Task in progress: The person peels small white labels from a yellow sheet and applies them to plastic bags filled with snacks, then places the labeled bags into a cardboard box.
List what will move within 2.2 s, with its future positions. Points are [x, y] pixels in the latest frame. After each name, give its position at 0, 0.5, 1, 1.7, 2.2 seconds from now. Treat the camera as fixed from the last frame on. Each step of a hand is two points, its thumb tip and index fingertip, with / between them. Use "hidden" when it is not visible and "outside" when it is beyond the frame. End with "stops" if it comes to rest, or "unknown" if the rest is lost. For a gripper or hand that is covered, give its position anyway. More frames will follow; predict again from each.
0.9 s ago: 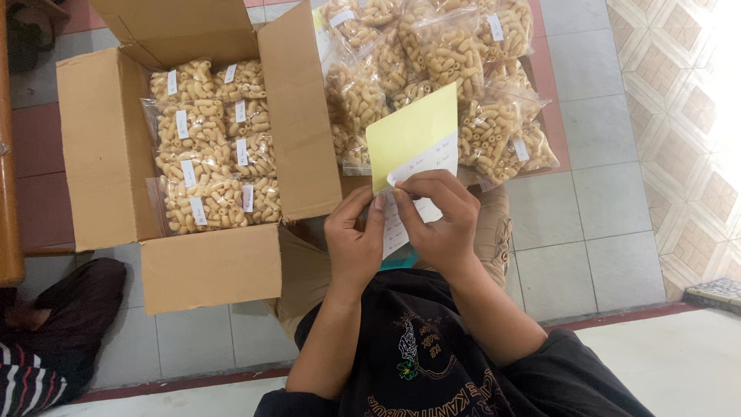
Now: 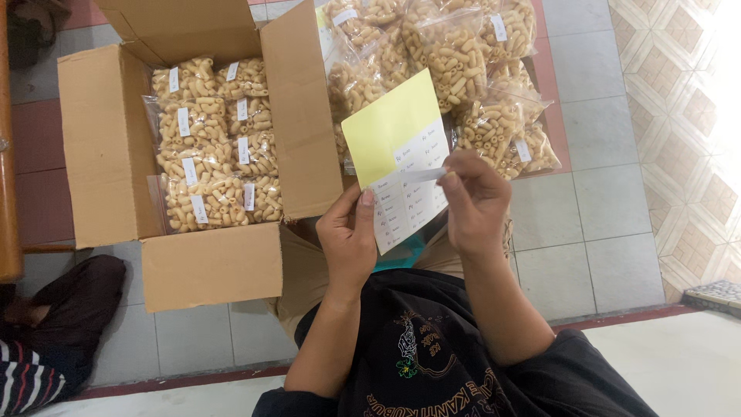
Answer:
yellow label sheet: [396, 160] [411, 161] [453, 148] [418, 73] [416, 88]
small white label: [421, 176] [450, 170] [486, 152] [523, 120] [518, 126]
left hand: [366, 191]/[376, 178] [365, 187]/[376, 175] [403, 191]/[401, 183] [396, 106]/[387, 97] [464, 142]/[465, 135]
right hand: [451, 170]/[443, 174] [470, 162]/[464, 166] [511, 146]/[497, 150] [543, 122]/[539, 125] [536, 125]/[534, 129]

